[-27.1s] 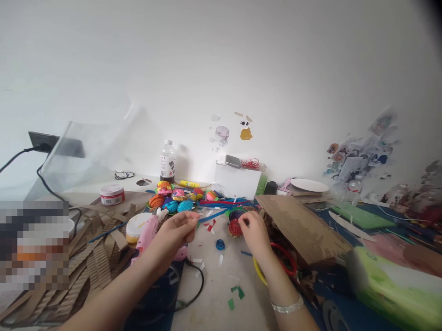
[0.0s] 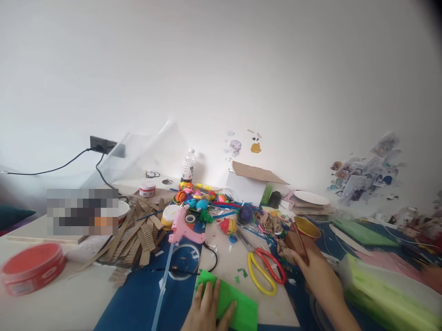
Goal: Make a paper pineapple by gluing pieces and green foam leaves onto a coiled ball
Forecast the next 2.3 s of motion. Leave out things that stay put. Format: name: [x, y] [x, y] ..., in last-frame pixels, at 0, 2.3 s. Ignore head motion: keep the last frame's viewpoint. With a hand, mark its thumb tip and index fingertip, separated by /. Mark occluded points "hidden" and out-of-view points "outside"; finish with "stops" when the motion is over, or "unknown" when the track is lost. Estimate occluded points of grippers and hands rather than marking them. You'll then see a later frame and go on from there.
dark red pencil: [301, 242] [252, 274]
right hand: [297, 250]/[297, 253] [222, 269]/[234, 280]

